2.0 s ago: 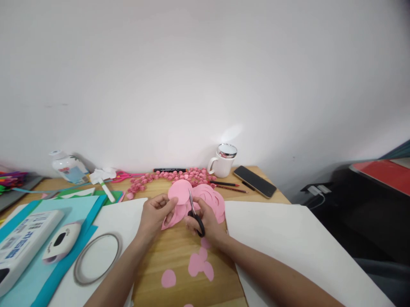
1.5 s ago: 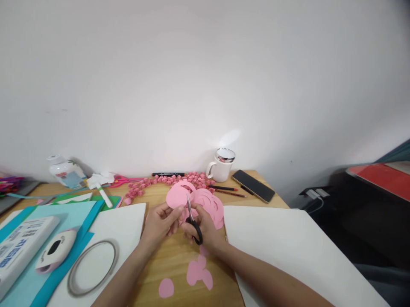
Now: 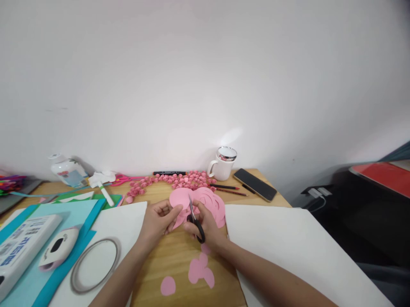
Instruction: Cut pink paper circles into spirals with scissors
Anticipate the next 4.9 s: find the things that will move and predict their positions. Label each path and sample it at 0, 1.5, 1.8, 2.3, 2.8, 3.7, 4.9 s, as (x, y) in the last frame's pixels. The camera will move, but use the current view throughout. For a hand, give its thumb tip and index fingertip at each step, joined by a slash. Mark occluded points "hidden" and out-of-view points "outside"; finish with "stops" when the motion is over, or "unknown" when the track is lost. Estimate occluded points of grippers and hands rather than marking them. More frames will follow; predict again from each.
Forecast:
right hand: (182, 227)/(186, 208) (181, 228)/(188, 209) (182, 226)/(187, 210) (181, 225)/(185, 213) (179, 231)/(185, 218) (181, 230)/(184, 220) (181, 234)/(186, 222)

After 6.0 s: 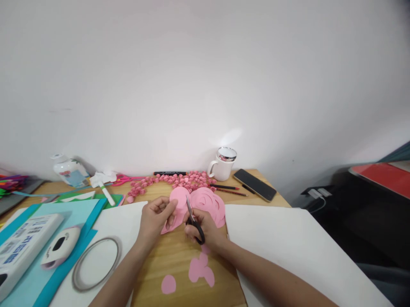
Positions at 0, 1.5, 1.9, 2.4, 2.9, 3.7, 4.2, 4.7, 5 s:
left hand: (179, 201)/(175, 211) (185, 208)/(176, 220) (180, 201)/(175, 215) (186, 207)/(176, 223) (186, 208)/(176, 223) (185, 206)/(178, 223) (188, 209)/(178, 225) (182, 204)/(176, 221) (185, 207)/(181, 219)
right hand: (183, 229)/(185, 223) (182, 230)/(185, 222) (182, 229)/(186, 224) (179, 238)/(185, 225) (181, 234)/(185, 224) (180, 233)/(186, 225) (181, 236)/(185, 223) (180, 230)/(186, 223) (181, 228)/(186, 223)

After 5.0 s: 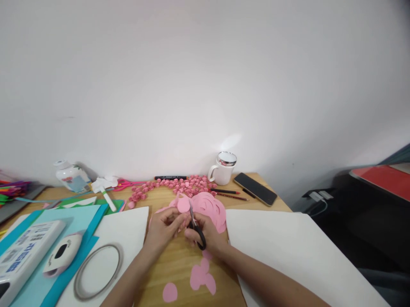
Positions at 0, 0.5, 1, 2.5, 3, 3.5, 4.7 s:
pink paper circle: (183, 205) (183, 211) (181, 208) (183, 211) (182, 212) (182, 215) (174, 220)
left hand: (187, 213)/(182, 225) (188, 215)/(181, 232) (181, 208)/(178, 222) (187, 215)/(178, 231) (183, 211)/(179, 223) (183, 213)/(180, 225) (166, 214)/(168, 212)
right hand: (182, 235)/(187, 229) (183, 241)/(187, 229) (183, 236)/(187, 230) (183, 246)/(185, 231) (184, 243)/(186, 235) (184, 242)/(187, 235) (189, 221)/(187, 213)

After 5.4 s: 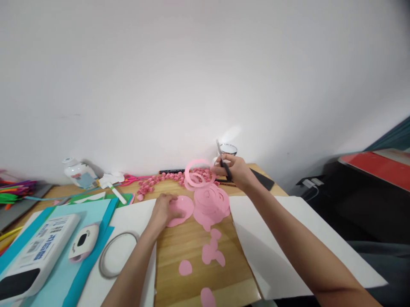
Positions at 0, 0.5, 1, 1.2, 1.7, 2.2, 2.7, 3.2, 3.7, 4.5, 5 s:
black-handled scissors: (222, 161) (226, 225) (191, 304) (189, 295) (209, 202) (203, 206) (204, 198) (193, 210) (194, 212) (195, 210) (196, 209)
pink paper circle: (200, 175) (212, 197) stops
pink paper circle: (181, 208) (181, 208) (181, 208) (181, 208) (179, 208) (170, 189) (188, 197) (170, 189) (175, 193) (179, 194) (179, 194)
small pink paper disc: (185, 268) (185, 268) (180, 276) hidden hidden hidden hidden hidden hidden hidden hidden
left hand: (182, 214)/(178, 200) (181, 221)/(180, 210) (181, 223)/(180, 211) (181, 221)/(180, 213) (178, 211)/(170, 220) (169, 189)/(166, 195) (191, 197)/(188, 212) (176, 193)/(178, 205) (183, 195)/(182, 210) (186, 196)/(182, 209) (187, 197)/(185, 212)
right hand: (212, 172)/(216, 165) (215, 226)/(214, 218) outside/(174, 304) outside (197, 202)/(200, 204) (190, 210)/(194, 203) (193, 200)/(199, 199) (182, 221)/(186, 212) (183, 221)/(186, 211) (183, 219)/(189, 211) (185, 217)/(188, 211)

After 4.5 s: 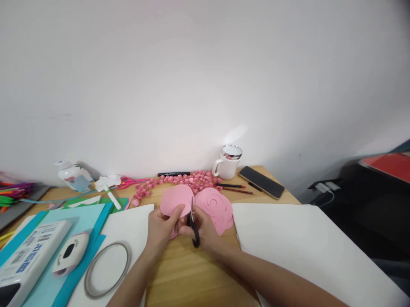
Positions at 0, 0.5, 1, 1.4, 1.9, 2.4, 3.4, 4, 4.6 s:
right hand: (178, 233)/(186, 222) (180, 230)/(185, 222) (181, 230)/(186, 222) (179, 233)/(187, 222) (181, 230)/(188, 222) (181, 226)/(187, 222) (183, 224)/(188, 219) (181, 227)/(190, 210) (183, 224)/(190, 211)

